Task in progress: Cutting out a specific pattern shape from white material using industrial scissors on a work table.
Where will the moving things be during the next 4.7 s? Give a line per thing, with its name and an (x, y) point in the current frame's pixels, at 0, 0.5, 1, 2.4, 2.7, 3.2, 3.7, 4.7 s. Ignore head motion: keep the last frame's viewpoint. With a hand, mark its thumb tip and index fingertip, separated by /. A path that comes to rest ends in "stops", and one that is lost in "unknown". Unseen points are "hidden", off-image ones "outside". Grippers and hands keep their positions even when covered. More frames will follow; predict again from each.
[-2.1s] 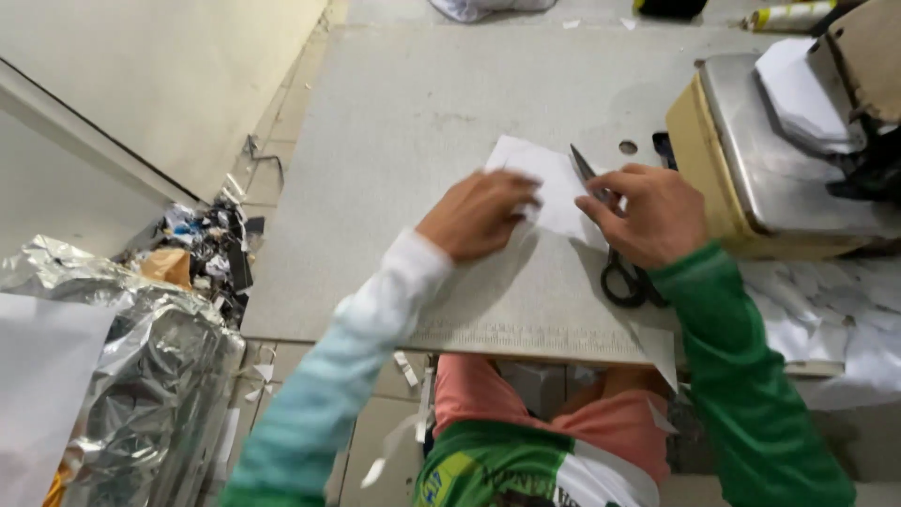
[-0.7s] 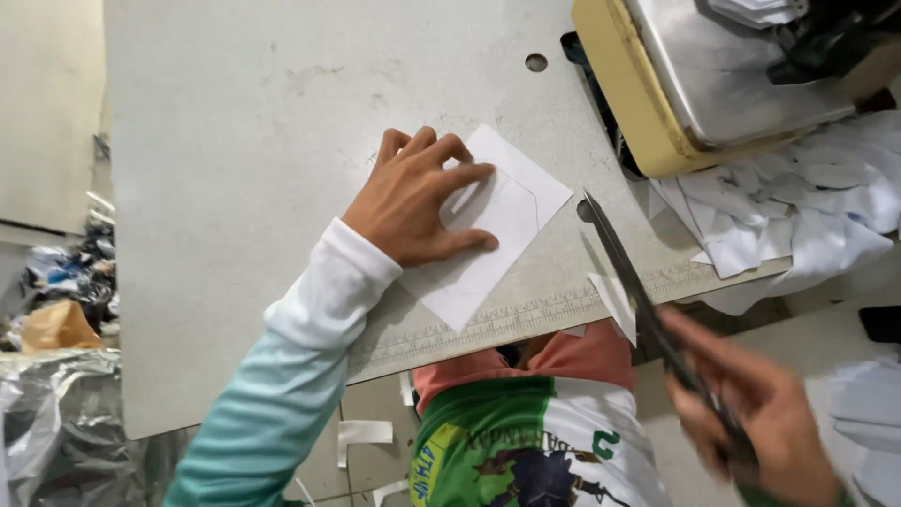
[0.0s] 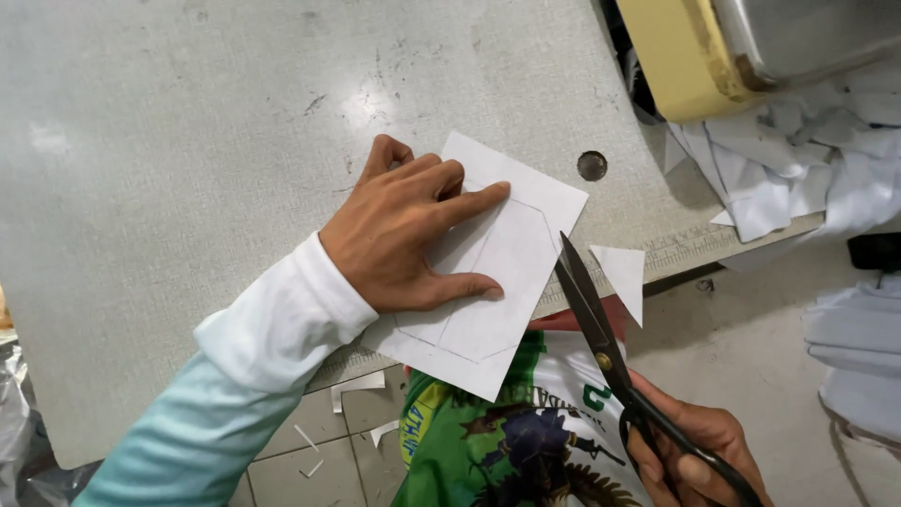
black industrial scissors: (619, 377) (610, 378) (603, 372) (607, 376) (607, 377) (606, 373) (599, 359) (587, 343)
right hand: (674, 449)/(626, 368) (622, 455)/(623, 368) (609, 455)/(619, 364) (622, 461)/(632, 375) (650, 465)/(631, 385) (615, 455)/(626, 368) (611, 447)/(621, 357) (588, 419)/(598, 330)

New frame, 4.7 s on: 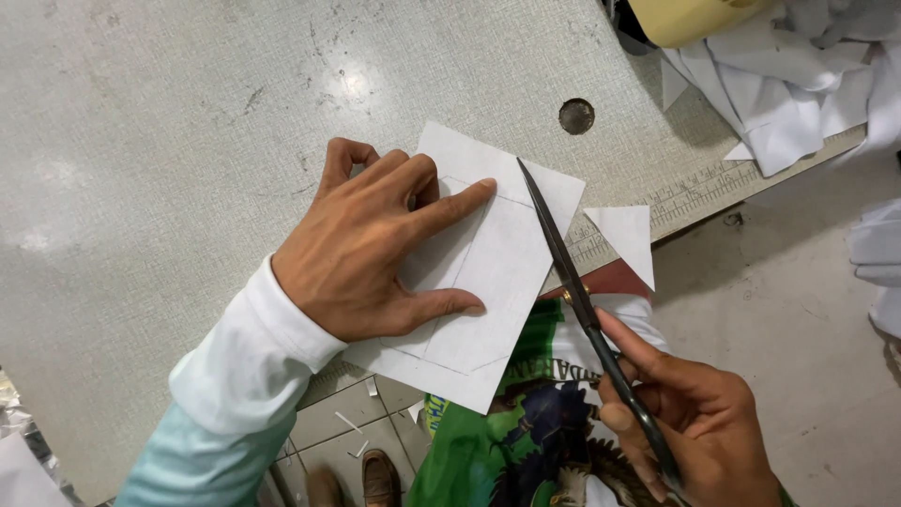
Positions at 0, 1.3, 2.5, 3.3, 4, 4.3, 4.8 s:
black industrial scissors: (594, 324) (635, 362) (611, 349) (612, 347) (620, 348) stops
white sheet with pencil outline: (462, 268) (437, 245) (445, 249) stops
left hand: (486, 317)/(492, 186) (431, 280)/(460, 215) (453, 329)/(466, 228) stops
right hand: (602, 407)/(605, 308) (689, 437)/(658, 356) (644, 430)/(628, 336) (634, 435)/(630, 335) (643, 440)/(636, 340) (650, 442)/(646, 346) (650, 442)/(641, 354)

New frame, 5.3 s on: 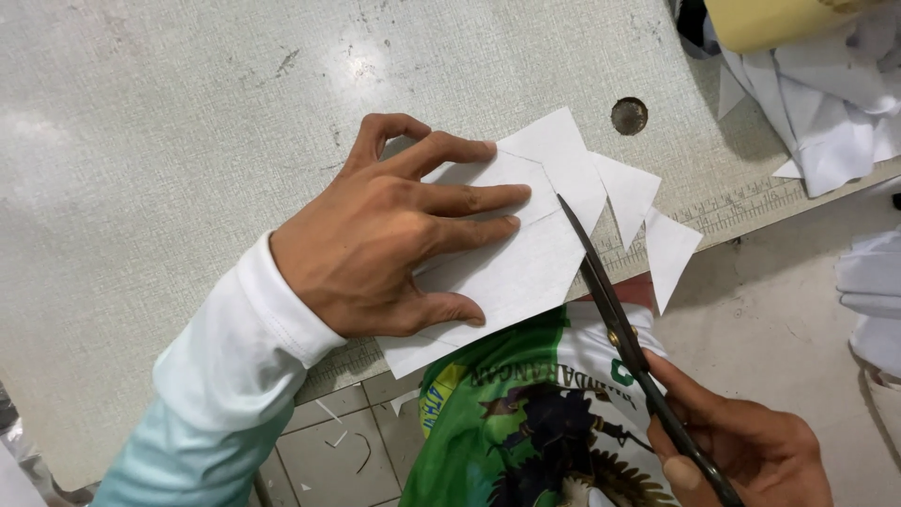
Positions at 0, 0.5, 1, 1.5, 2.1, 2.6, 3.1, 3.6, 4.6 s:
black industrial scissors: (635, 359) (629, 351) (632, 351) (627, 330) (624, 333) (608, 317) (604, 313) (649, 348) (653, 348)
white sheet with pencil outline: (489, 242) (490, 248) (490, 249) (489, 251) (490, 254) (482, 262) (452, 268) (428, 219) (453, 233)
left hand: (484, 332)/(513, 232) (482, 335)/(516, 231) (479, 334)/(515, 230) (478, 337)/(514, 232) (478, 338)/(510, 236) (474, 349)/(513, 249) (450, 355)/(505, 260) (449, 271)/(450, 213) (444, 317)/(490, 212)
right hand: (656, 448)/(652, 355) (649, 457)/(648, 353) (650, 450)/(648, 349) (644, 426)/(648, 330) (649, 430)/(646, 332) (628, 413)/(632, 310) (640, 399)/(627, 309) (708, 430)/(673, 348) (742, 393)/(657, 312)

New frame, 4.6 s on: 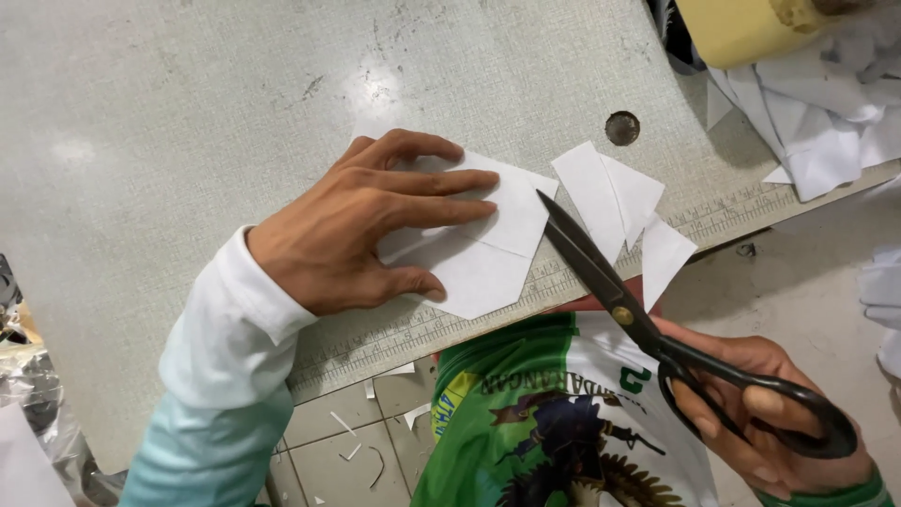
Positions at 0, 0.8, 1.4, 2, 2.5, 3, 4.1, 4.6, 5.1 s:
black industrial scissors: (652, 339) (625, 331) (628, 329) (631, 330) (626, 328) (627, 329) (630, 331) (629, 330) (621, 331)
left hand: (449, 301)/(492, 208) (454, 301)/(487, 229) stops
right hand: (735, 377)/(657, 306) (651, 417)/(646, 320) (660, 417)/(648, 318) (671, 412)/(647, 317) (653, 416)/(645, 317) (654, 412)/(645, 317) (657, 420)/(647, 324) (658, 424)/(648, 325) (645, 421)/(647, 331)

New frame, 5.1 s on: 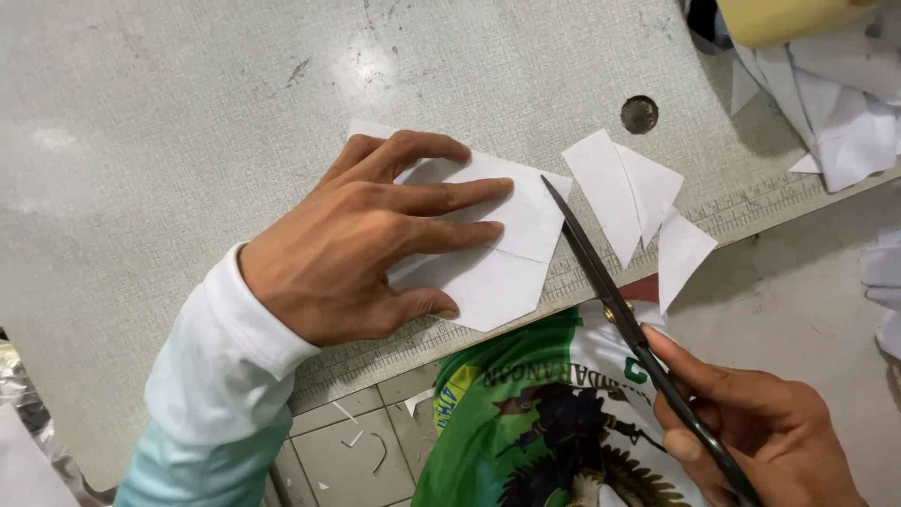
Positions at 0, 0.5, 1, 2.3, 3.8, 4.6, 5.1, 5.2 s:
black industrial scissors: (632, 334) (617, 320) (725, 295) (649, 348) (635, 327) stops
white sheet with pencil outline: (462, 232) (460, 234) (436, 233) (479, 233) stops
white triangular scrap: (681, 252) (681, 252) (756, 248) (761, 235) stops
white corner offcut: (655, 187) (655, 187) (772, 168) (780, 147) stops
long white tapered offcut: (604, 189) (604, 189) (731, 157) (732, 140) stops
left hand: (466, 316)/(494, 236) (467, 321)/(499, 239) (452, 246)/(340, 192) (469, 297)/(507, 191) (474, 307)/(504, 201) stops
right hand: (658, 429)/(659, 334) (652, 415)/(646, 322) (722, 381)/(749, 279) (717, 418)/(672, 338) (659, 420)/(656, 323) (660, 422)/(668, 325) stops

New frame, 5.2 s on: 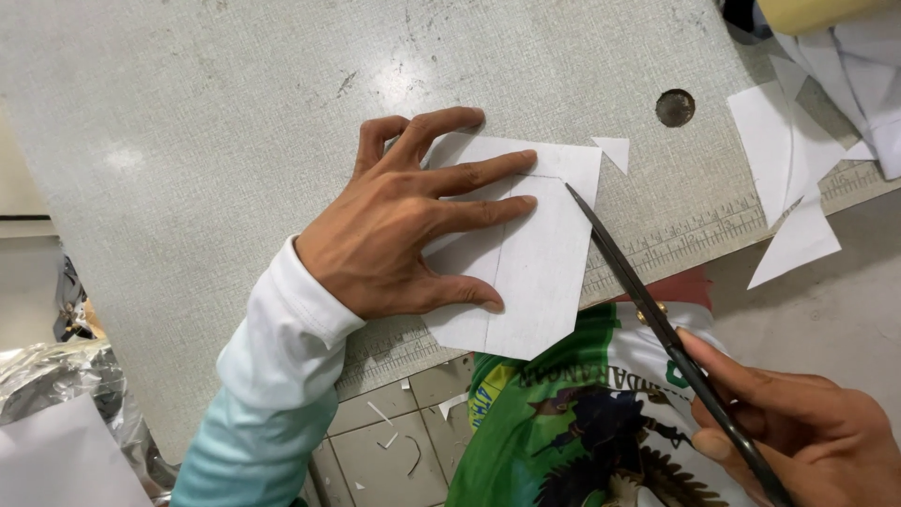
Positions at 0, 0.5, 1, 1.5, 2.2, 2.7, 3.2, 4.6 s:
black industrial scissors: (667, 337) (660, 319) (660, 326) (694, 349) (692, 328) (695, 325) (697, 324) (701, 329)
left hand: (506, 310)/(529, 204) (506, 319)/(535, 209) (526, 304)/(493, 206) (513, 264)/(526, 217) (508, 264)/(522, 227) (511, 264)/(522, 225) stops
right hand: (691, 434)/(696, 334) (688, 415)/(689, 311) (682, 423)/(688, 323) (758, 436)/(725, 343) (756, 427)/(717, 320) (766, 428)/(712, 317) (747, 423)/(713, 309) (755, 443)/(720, 319)

